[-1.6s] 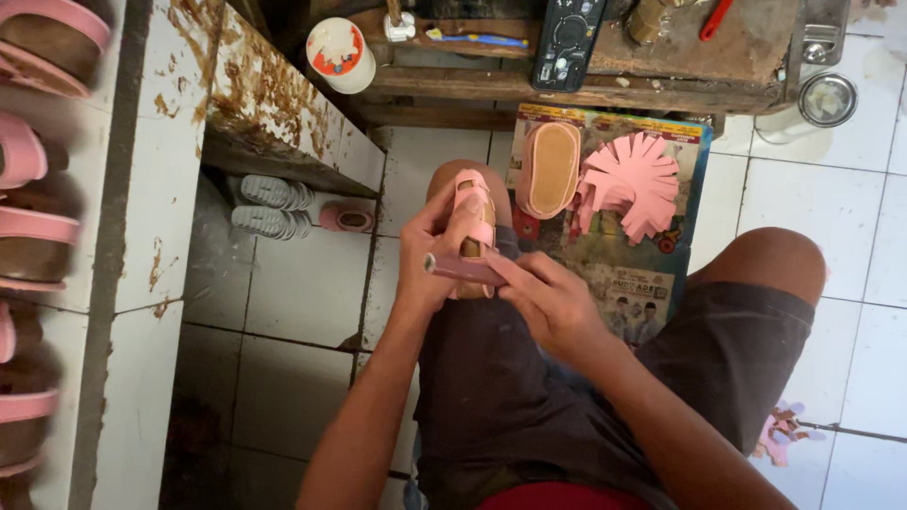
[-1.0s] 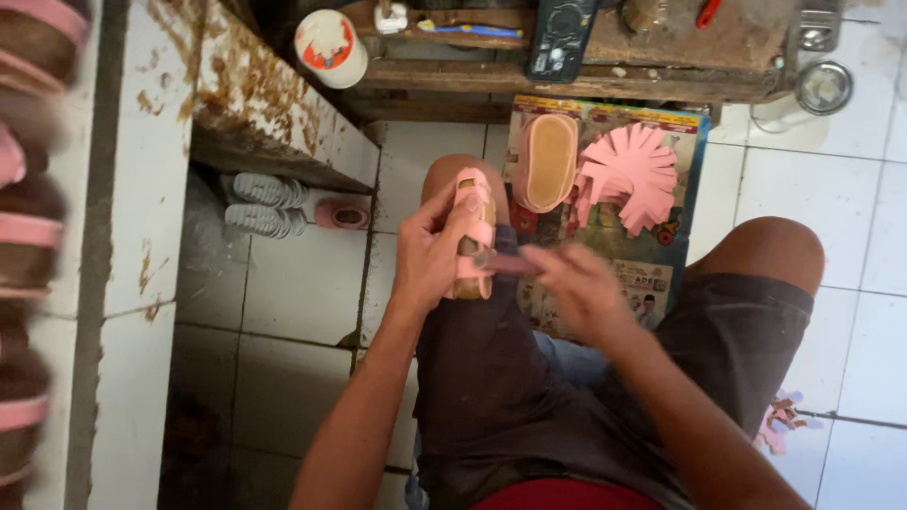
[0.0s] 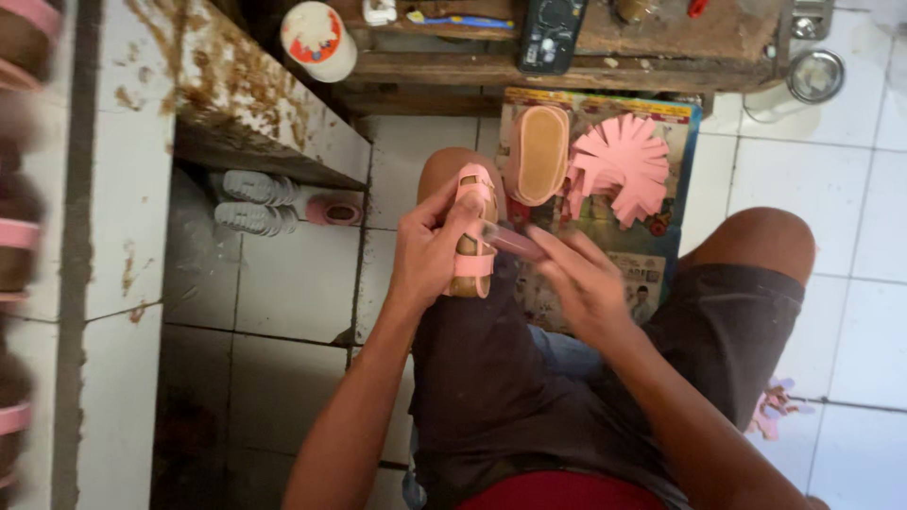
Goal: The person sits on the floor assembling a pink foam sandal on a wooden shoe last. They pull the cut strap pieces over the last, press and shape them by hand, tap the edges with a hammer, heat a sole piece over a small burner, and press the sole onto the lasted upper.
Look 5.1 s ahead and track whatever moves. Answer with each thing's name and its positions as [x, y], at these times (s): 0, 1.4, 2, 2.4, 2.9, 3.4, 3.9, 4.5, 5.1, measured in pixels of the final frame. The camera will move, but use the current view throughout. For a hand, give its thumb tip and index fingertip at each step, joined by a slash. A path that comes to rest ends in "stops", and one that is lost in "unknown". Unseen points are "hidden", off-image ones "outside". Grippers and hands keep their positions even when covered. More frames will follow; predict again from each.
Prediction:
pink sandal on a wooden last: [473, 231] [464, 234] [453, 234] [447, 235] [467, 257] [470, 261] [464, 266] [460, 240] [462, 220]
metal pipe hammer: [516, 244] [477, 225] [491, 246] [486, 256] [507, 227] [495, 238] [485, 241] [540, 222] [523, 215]
left hand: [470, 201]/[470, 176] [453, 196]/[470, 186] [430, 195]/[461, 196] [425, 196]/[456, 195] [501, 273]/[495, 209] [500, 278]/[503, 219] [493, 279]/[504, 221] [488, 263]/[495, 194] [507, 250]/[494, 192]
right hand: [543, 268]/[537, 231] [510, 255]/[505, 223] [511, 261]/[507, 231] [517, 272]/[510, 245] [533, 259]/[530, 223] [530, 254]/[526, 222] [519, 257]/[511, 227] [550, 240]/[546, 208] [559, 232]/[555, 201]

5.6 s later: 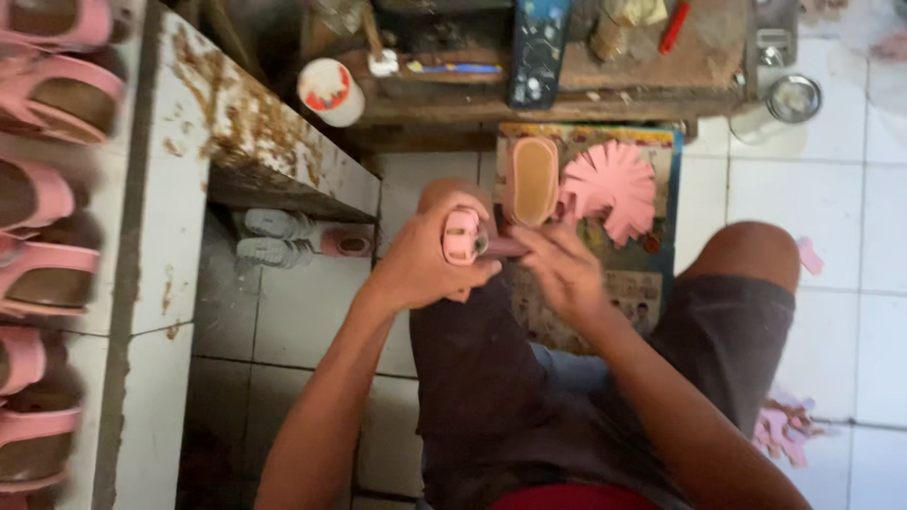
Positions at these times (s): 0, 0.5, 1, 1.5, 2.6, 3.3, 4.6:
pink sandal on a wooden last: [461, 241] [467, 244] [468, 255] [456, 251] [472, 272] [457, 252] [516, 272]
metal pipe hammer: [505, 248] [517, 249] [476, 285] [494, 253] [508, 265] [468, 279] [571, 289]
left hand: [499, 269]/[488, 220] [500, 271]/[490, 217] [496, 283]/[487, 227] [499, 274]/[477, 214] [503, 282]/[493, 234] [494, 283]/[476, 219] [503, 231]/[513, 224]
right hand: [522, 252]/[516, 220] [537, 261]/[533, 228] [513, 281]/[506, 254] [508, 260]/[497, 233] [527, 276]/[516, 250] [506, 278]/[498, 253] [590, 301]/[588, 273]

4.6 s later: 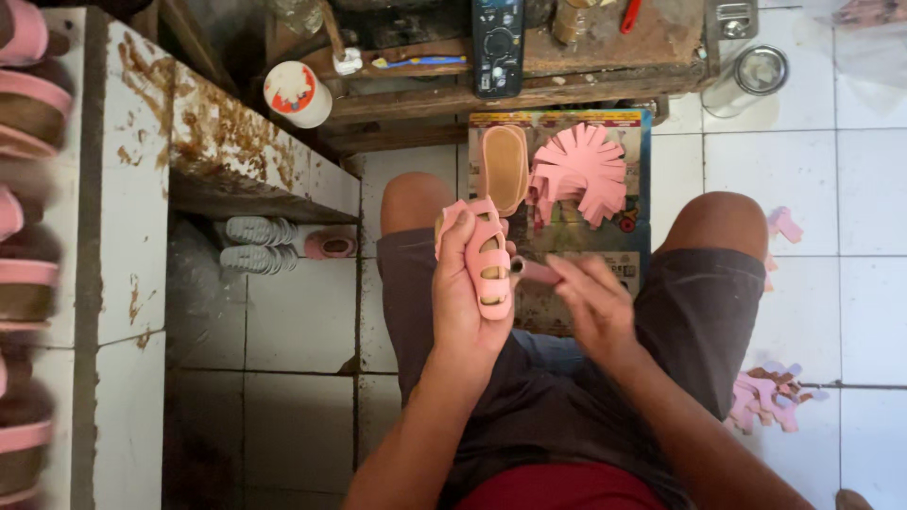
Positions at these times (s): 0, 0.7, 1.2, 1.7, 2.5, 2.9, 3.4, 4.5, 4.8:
pink sandal on a wooden last: [482, 258] [487, 259] [438, 249] [435, 246] [434, 251] [436, 254] [441, 256] [440, 265] [444, 264]
metal pipe hammer: [540, 272] [537, 294] [499, 267] [475, 278] [473, 274] [469, 266] [450, 267] [458, 242] [447, 244]
left hand: [465, 219]/[476, 211] [467, 222]/[483, 211] [422, 221]/[402, 196] [428, 218]/[404, 193] [411, 221]/[406, 195] [422, 222]/[414, 197] [437, 234]/[424, 202] [438, 242]/[418, 205] [437, 243]/[420, 207]
right hand: [559, 283]/[554, 255] [550, 297]/[546, 269] [527, 284]/[519, 251] [502, 284]/[494, 258] [494, 283]/[485, 256] [500, 281]/[489, 253] [492, 274]/[478, 250] [495, 255]/[484, 227] [493, 260]/[482, 229]

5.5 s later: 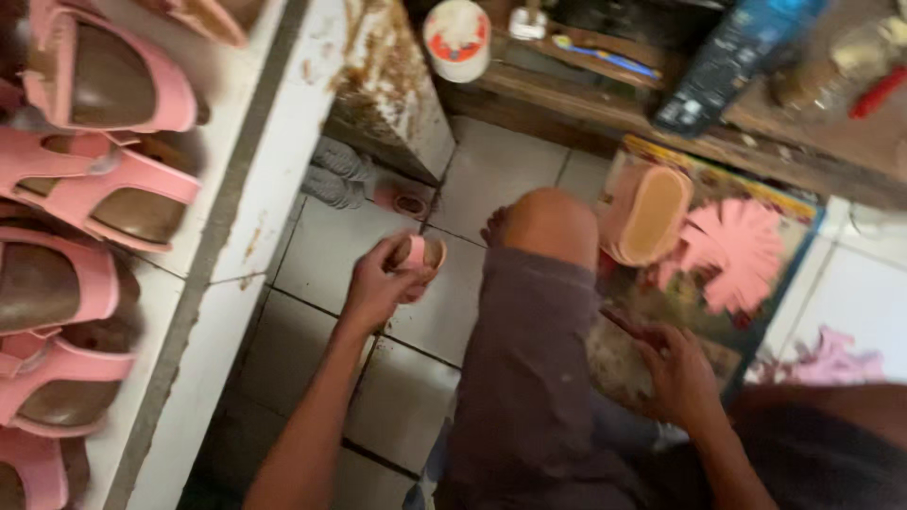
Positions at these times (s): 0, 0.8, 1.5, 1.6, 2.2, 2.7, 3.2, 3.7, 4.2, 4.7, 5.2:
pink sandal on a wooden last: [417, 261] [406, 217] [398, 227] stops
metal pipe hammer: [626, 326] [664, 353] [641, 324] [644, 324] [667, 303] [668, 315] [670, 327] stops
pink and tan foam sole: [655, 215] [655, 215] [655, 215] [655, 215] [647, 215] [681, 225] outside outside outside outside outside
pink foam sole: hidden hidden outside outside outside outside outside outside [577, 86] [602, 83] [596, 87]
left hand: [428, 268]/[416, 234] [413, 243]/[415, 236] [464, 214]/[458, 196] [512, 196]/[508, 174] [639, 217]/[669, 153] [690, 224]/[710, 178] outside outside [569, 109]/[560, 98] [592, 101]/[586, 94] [576, 100]/[581, 90]
right hand: [637, 365]/[641, 341] [670, 376]/[676, 359] [649, 342]/[666, 325] [647, 339]/[670, 321] [661, 312]/[675, 290] [679, 265]/[670, 249] outside outside outside outside outside

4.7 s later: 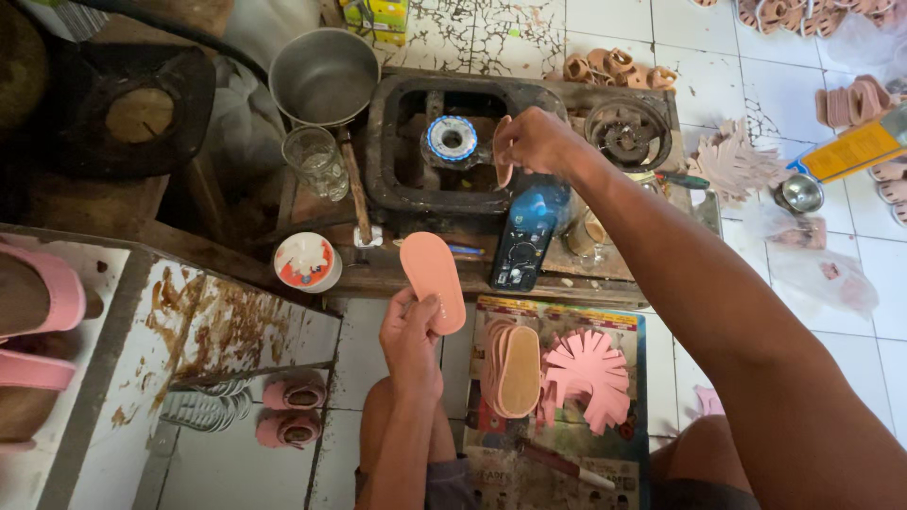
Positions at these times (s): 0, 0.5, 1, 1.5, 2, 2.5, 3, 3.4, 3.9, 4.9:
pink foam sole: [432, 283] [428, 288] [433, 287] [436, 288] [437, 287] [438, 288] [436, 288] [435, 280] [440, 449] outside
left hand: [430, 298]/[425, 288] [416, 299]/[419, 288] [419, 298]/[424, 289] [423, 298]/[426, 287] [424, 297]/[427, 287] [424, 297]/[429, 287] [423, 297]/[427, 287] [422, 292]/[421, 286] [430, 468]/[419, 451] unknown
right hand: [504, 159]/[500, 159] [573, 143]/[581, 130] [577, 154]/[579, 146] [580, 155]/[583, 142] [581, 156]/[580, 138] [581, 161]/[582, 139] [581, 159]/[584, 137] [635, 187]/[643, 176] [616, 410]/[610, 390] unknown

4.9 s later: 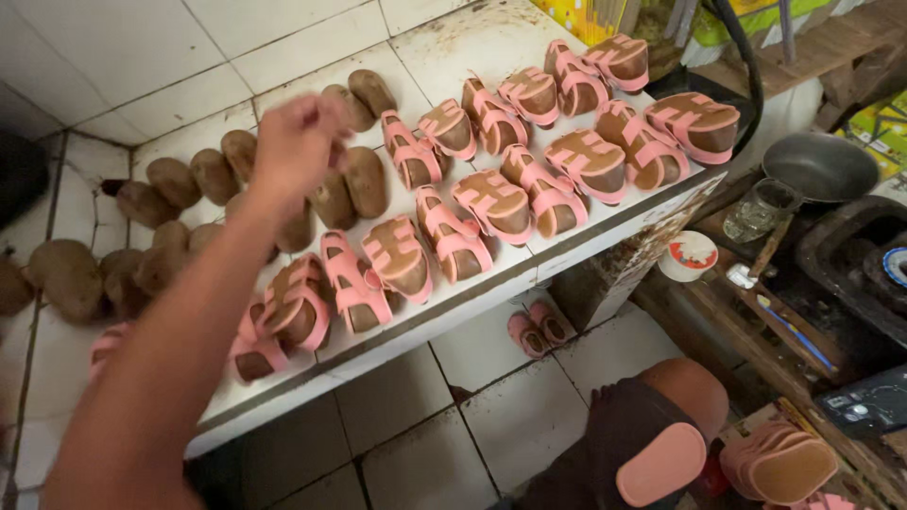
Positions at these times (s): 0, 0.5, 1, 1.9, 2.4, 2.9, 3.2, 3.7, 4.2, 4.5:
pink foam sole: [660, 463] [660, 463] [660, 463] [660, 463] [700, 496] outside outside outside hidden hidden
wooden shoe last: [347, 108] [352, 103] [465, 259] outside outside outside outside outside outside outside
wooden shoe last: [373, 92] [379, 91] [484, 225] outside hidden hidden hidden hidden outside outside
left hand: [337, 121]/[347, 127] [379, 91]/[366, 109] unknown

